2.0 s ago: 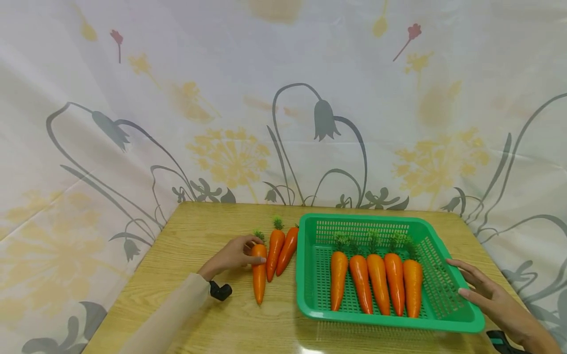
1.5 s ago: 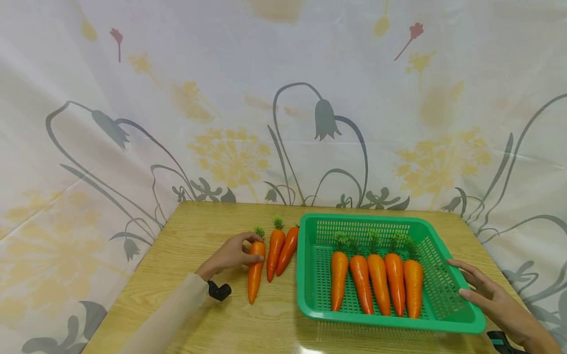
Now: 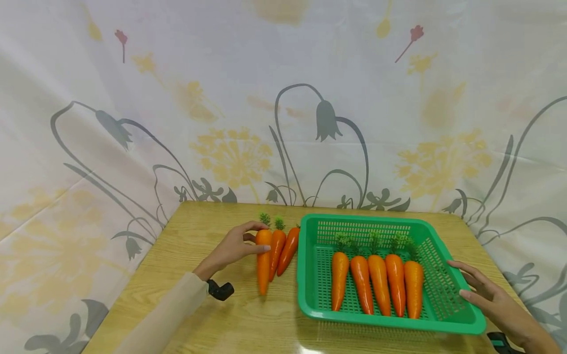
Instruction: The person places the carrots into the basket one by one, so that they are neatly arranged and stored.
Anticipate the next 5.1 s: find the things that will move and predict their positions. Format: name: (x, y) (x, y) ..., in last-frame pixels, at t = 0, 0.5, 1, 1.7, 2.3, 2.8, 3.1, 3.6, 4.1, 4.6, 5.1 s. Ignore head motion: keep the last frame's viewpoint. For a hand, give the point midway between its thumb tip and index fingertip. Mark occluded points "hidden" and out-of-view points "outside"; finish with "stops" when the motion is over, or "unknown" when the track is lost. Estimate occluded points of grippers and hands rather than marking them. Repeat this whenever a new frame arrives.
orange toy carrot: (264, 259) (270, 256) (277, 254) (294, 250) (314, 248) (335, 248) (351, 252) (377, 263) (395, 269) (407, 271) (418, 281)
left hand: (272, 237) (276, 234) (285, 232) (302, 228) (323, 226) (344, 226) (359, 230) (386, 240) (403, 245) (412, 247) (424, 258)

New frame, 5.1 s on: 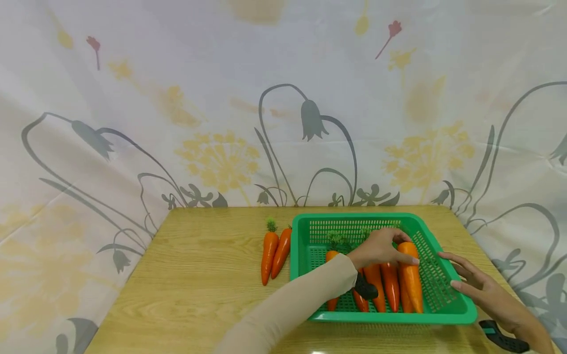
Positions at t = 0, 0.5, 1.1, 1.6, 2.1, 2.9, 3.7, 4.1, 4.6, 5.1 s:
left hand: (415, 251) (420, 254) (412, 247) (376, 229) (341, 220) (291, 226) (276, 233) (278, 237) (279, 238) (274, 235)

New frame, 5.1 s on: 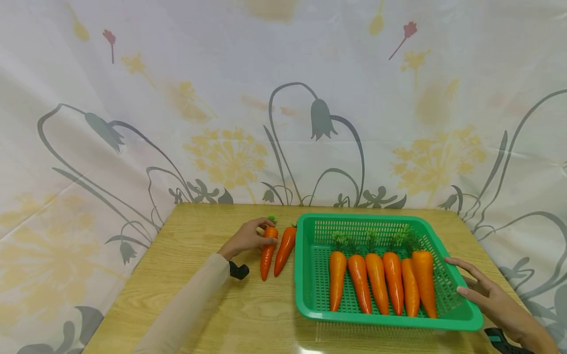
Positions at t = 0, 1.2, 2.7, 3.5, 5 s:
orange toy carrot: (268, 251) (274, 243) (306, 237) (337, 242) (392, 262)
left hand: (279, 233) (283, 223) (314, 218) (347, 221) (398, 239)

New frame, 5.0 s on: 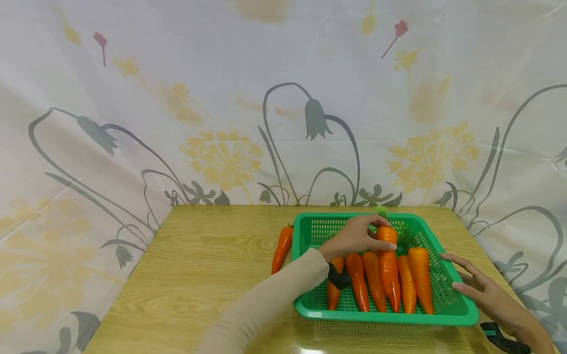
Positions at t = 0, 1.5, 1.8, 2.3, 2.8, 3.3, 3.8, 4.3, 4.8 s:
orange toy carrot: (388, 260) (401, 278) stops
left hand: (394, 237) (400, 254) (392, 245) (371, 233) (329, 224) (296, 219) (286, 224) (292, 232) (295, 235)

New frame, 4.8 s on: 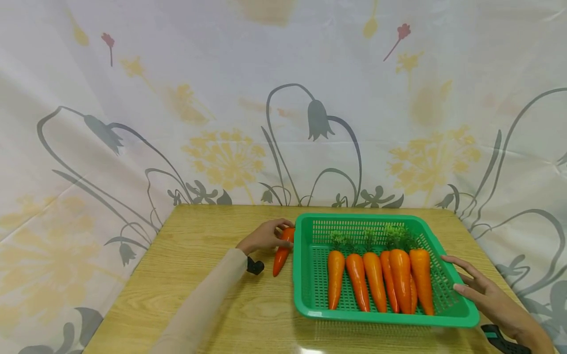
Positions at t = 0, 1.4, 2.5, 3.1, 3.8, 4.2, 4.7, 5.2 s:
orange toy carrot: (283, 250) (277, 242) (290, 242) (304, 244) (333, 247) (349, 251) (365, 258) (374, 268)
left hand: (296, 235) (286, 223) (298, 220) (312, 222) (340, 226) (357, 231) (374, 239) (383, 249)

